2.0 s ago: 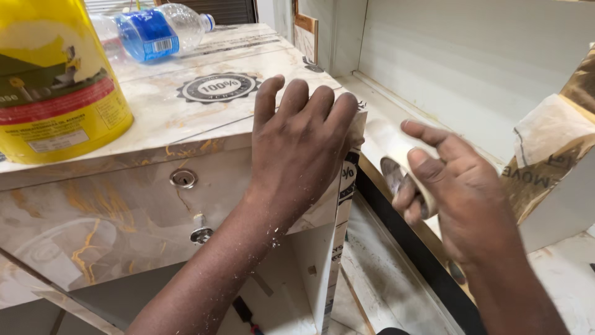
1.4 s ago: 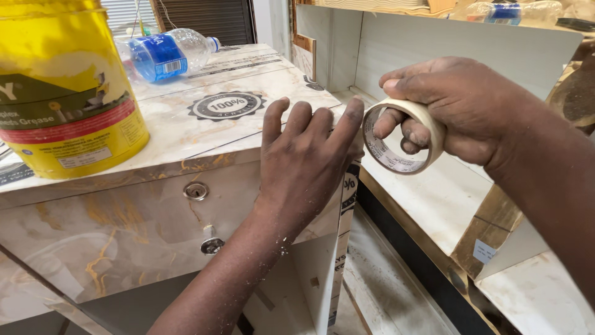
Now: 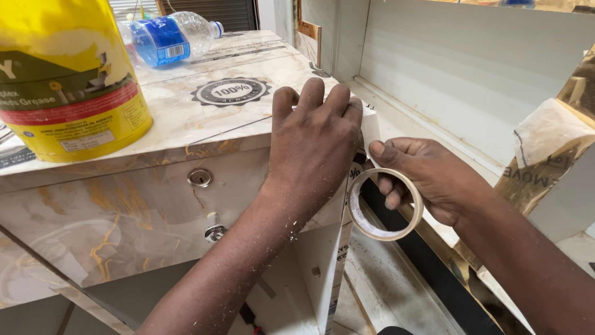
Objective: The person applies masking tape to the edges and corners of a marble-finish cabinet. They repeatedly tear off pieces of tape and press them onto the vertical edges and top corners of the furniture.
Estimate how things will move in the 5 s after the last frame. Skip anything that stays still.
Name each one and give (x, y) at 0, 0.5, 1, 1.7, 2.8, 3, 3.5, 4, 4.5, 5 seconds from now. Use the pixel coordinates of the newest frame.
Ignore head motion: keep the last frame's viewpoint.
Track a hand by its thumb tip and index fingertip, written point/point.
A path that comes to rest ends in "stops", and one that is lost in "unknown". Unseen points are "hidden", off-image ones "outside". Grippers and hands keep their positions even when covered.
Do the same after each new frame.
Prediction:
roll of cream masking tape: (385, 205) (379, 200) (390, 206) (384, 207) (381, 209) (380, 208) (380, 218) (379, 209) (376, 208) (375, 218)
left hand: (345, 125)/(344, 109) (344, 126)/(347, 97) (355, 170)/(342, 106) (341, 135)/(344, 101) (343, 139)/(340, 109) (345, 136)/(342, 105) (339, 134)/(340, 107) (340, 137)/(339, 109) (342, 137)/(339, 106) (336, 130)/(337, 110)
right hand: (377, 143)/(374, 164) (373, 142)/(364, 163) (381, 144)/(376, 172) (367, 140)/(364, 178) (356, 141)/(360, 183) (358, 141)/(360, 178) (374, 150)/(365, 187) (365, 147)/(360, 179) (360, 143)/(356, 179) (375, 147)/(359, 189)

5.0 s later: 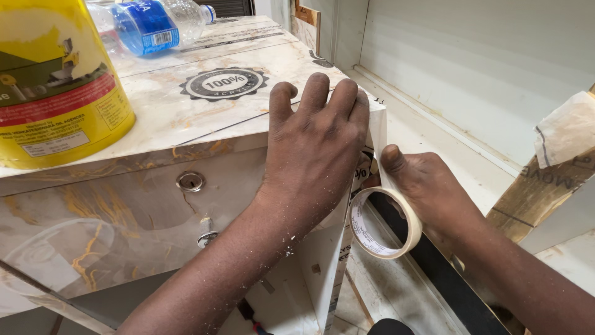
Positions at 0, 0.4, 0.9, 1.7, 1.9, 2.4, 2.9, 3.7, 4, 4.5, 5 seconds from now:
roll of cream masking tape: (385, 223) (384, 220) (384, 217) (382, 216) (381, 217) (381, 217) (378, 216) (374, 209) (371, 211) (362, 217) (425, 214)
left hand: (342, 127)/(344, 103) (349, 134)/(345, 102) (360, 144)/(348, 111) (389, 111)/(348, 114) (385, 113)/(355, 110) (363, 126)/(346, 104) (373, 123)/(351, 103) (379, 142)/(348, 106) (380, 140)/(351, 107) (378, 143)/(352, 106) (382, 145)/(353, 102)
right hand: (386, 145)/(367, 190) (369, 145)/(366, 187) (372, 141)/(369, 187) (371, 142)/(366, 188) (369, 142)/(372, 192) (375, 146)/(375, 194) (374, 148)/(361, 184) (386, 147)/(370, 164) (390, 151)/(378, 164) (377, 170)/(374, 193) (423, 204)/(426, 187)

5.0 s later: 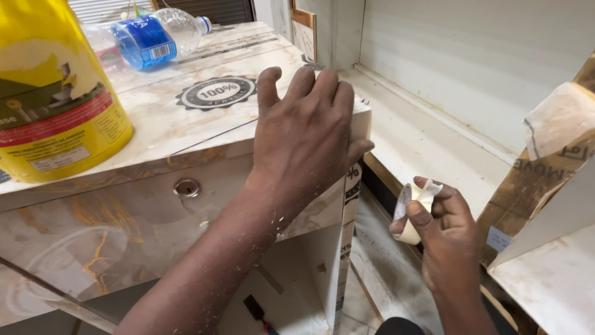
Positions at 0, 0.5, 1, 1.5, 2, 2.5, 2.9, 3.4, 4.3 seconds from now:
roll of cream masking tape: (414, 212) (388, 160) (384, 157) (386, 157) (388, 149) (387, 149) (390, 148) (389, 145) (384, 152)
left hand: (365, 147)/(333, 108) (374, 158)/(324, 110) (359, 146)/(339, 102) (361, 147)/(339, 107) (346, 257)/(330, 250) (356, 239)/(337, 240) (354, 234)/(346, 241) (350, 234)/(346, 238) (347, 236)/(339, 240)
right hand: (410, 203)/(414, 185) (376, 160)/(393, 128) (356, 167)/(390, 127) (357, 168)/(393, 124) (354, 165)/(391, 121) (354, 161)/(393, 124) (359, 162)/(396, 122) (358, 163)/(396, 125) (355, 163)/(395, 128)

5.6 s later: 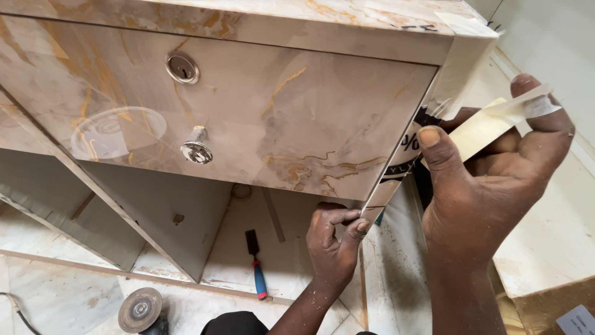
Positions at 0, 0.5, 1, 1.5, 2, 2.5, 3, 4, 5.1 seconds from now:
roll of cream masking tape: (477, 132) (405, 236) (411, 231) (406, 219) (410, 220) (424, 231) (428, 248) (396, 264) (396, 229)
left hand: (366, 222)/(354, 215) (361, 223)/(336, 214) (362, 224)/(334, 215) (363, 226)/(353, 227) (364, 221)/(363, 217) (363, 221)/(357, 218) (368, 228)/(348, 210) (345, 288)/(311, 270) (360, 221)/(349, 213)
right hand: (423, 134)/(516, 106) (404, 241)/(401, 220) (387, 258)/(413, 200) (362, 250)/(405, 173) (368, 258)/(406, 187) (414, 253)/(433, 207) (435, 262)/(466, 238) (377, 285)/(387, 257) (383, 235)/(397, 232)

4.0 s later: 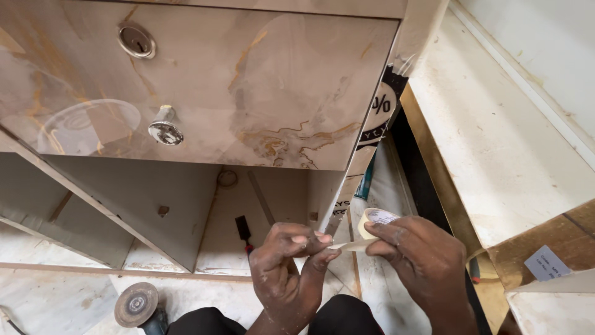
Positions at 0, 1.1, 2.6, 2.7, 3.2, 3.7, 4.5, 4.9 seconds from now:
roll of cream masking tape: (379, 226) (378, 193) (370, 184) (374, 182) (383, 169) (395, 153) (391, 138) (387, 134)
left hand: (333, 252)/(299, 236) (344, 192)/(333, 184) (345, 196)/(328, 188) (346, 196)/(330, 188) (349, 197)/(331, 187) (348, 199)/(329, 186) (341, 204)/(341, 207) (367, 204)/(346, 194)
right hand: (363, 247)/(370, 220) (366, 200)/(379, 196) (350, 190)/(371, 192) (351, 190)/(372, 190) (363, 187)/(377, 179) (375, 182)/(380, 170) (369, 168)/(377, 152) (367, 157)/(377, 145)

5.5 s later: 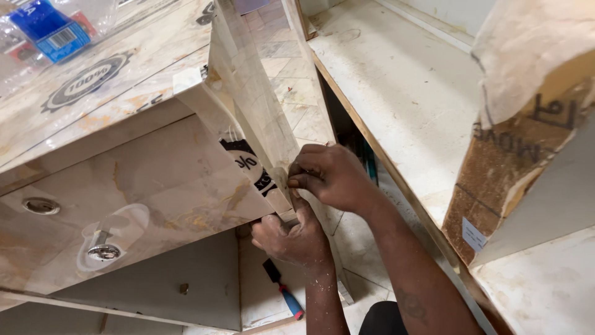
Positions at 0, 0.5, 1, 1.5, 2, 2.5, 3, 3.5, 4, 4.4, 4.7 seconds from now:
roll of cream masking tape: (316, 154) (332, 153) (324, 163) (314, 174) (315, 150) (314, 161) (303, 160) (302, 162) (300, 164) stops
left hand: (295, 193)/(290, 214) (294, 189)/(286, 207) (272, 240)/(269, 213) (293, 237)/(234, 219) (277, 217)/(210, 187) (266, 135)/(161, 77) (233, 123)/(212, 128) (192, 137)/(170, 128) (103, 124)/(76, 109) (99, 141)/(60, 85) (171, 127)/(52, 40)
right hand: (290, 183)/(292, 178) (308, 156)/(326, 145) (298, 167)/(327, 153) (295, 203)/(319, 150) (292, 158)/(317, 128) (263, 193)/(316, 143) (258, 188)/(302, 141) (251, 196)/(302, 138) stops

